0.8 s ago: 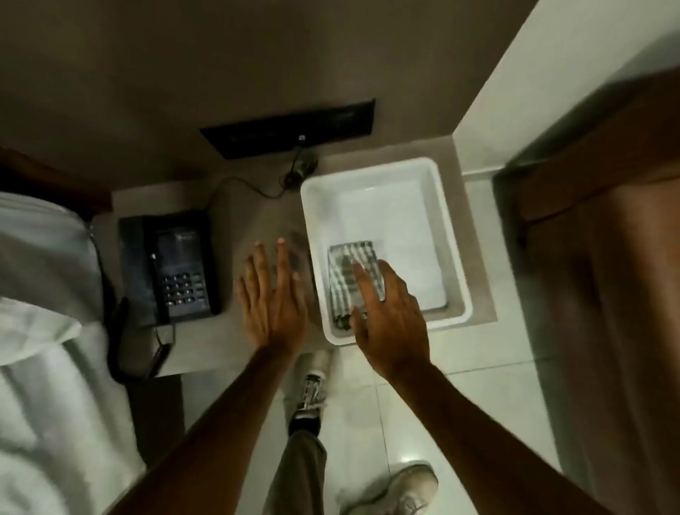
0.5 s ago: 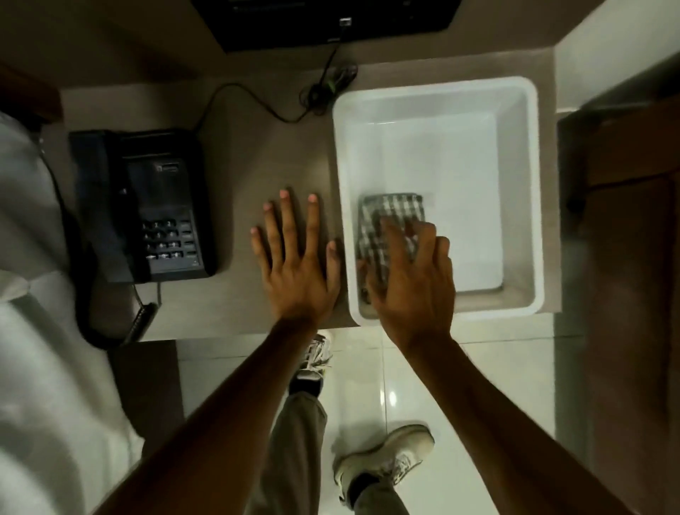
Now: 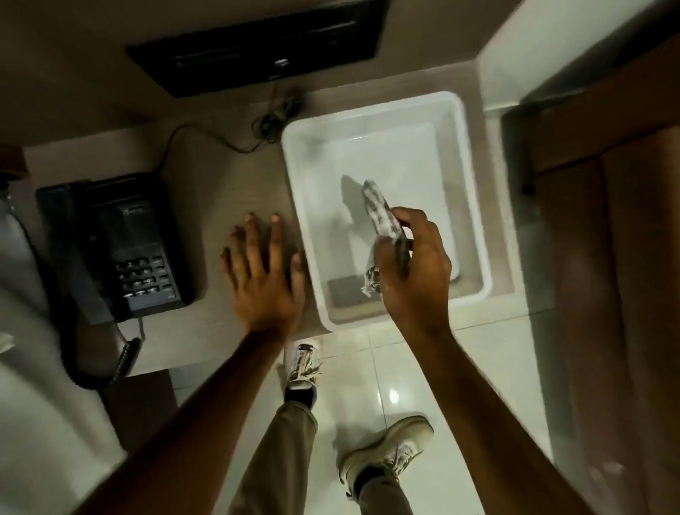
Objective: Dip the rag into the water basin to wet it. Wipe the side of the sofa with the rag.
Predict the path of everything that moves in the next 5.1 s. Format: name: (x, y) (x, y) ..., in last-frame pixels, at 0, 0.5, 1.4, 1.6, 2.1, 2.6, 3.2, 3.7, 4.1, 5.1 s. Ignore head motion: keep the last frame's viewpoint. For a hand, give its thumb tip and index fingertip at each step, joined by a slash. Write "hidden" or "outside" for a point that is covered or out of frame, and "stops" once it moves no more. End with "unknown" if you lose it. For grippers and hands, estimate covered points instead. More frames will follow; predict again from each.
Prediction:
folded checkered rag: (382, 236) outside (631, 502) (625, 499) outside outside outside outside outside (613, 501)
left hand: (293, 252)/(267, 221) outside outside outside outside outside outside outside outside outside
right hand: (389, 238)/(394, 214) outside (625, 511)/(615, 504) (633, 504)/(610, 496) outside outside outside outside outside (620, 506)/(602, 501)

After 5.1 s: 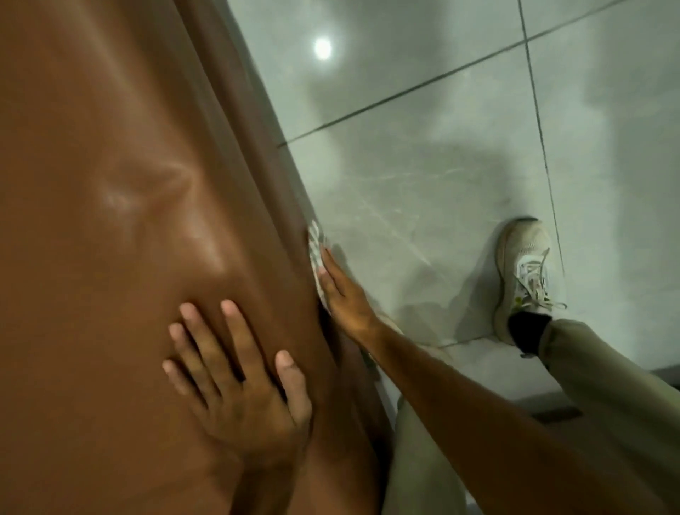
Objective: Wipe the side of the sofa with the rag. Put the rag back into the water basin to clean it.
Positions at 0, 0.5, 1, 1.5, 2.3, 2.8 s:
folded checkered rag: (318, 261) (331, 290) (319, 272) (387, 434) outside outside
left hand: (274, 350)/(222, 307) (269, 353)/(214, 312) (271, 351)/(219, 308) (175, 463)/(63, 472) outside outside
right hand: (318, 269)/(319, 245) (333, 296)/(335, 273) (318, 281)/(320, 261) (376, 437)/(357, 398) outside outside

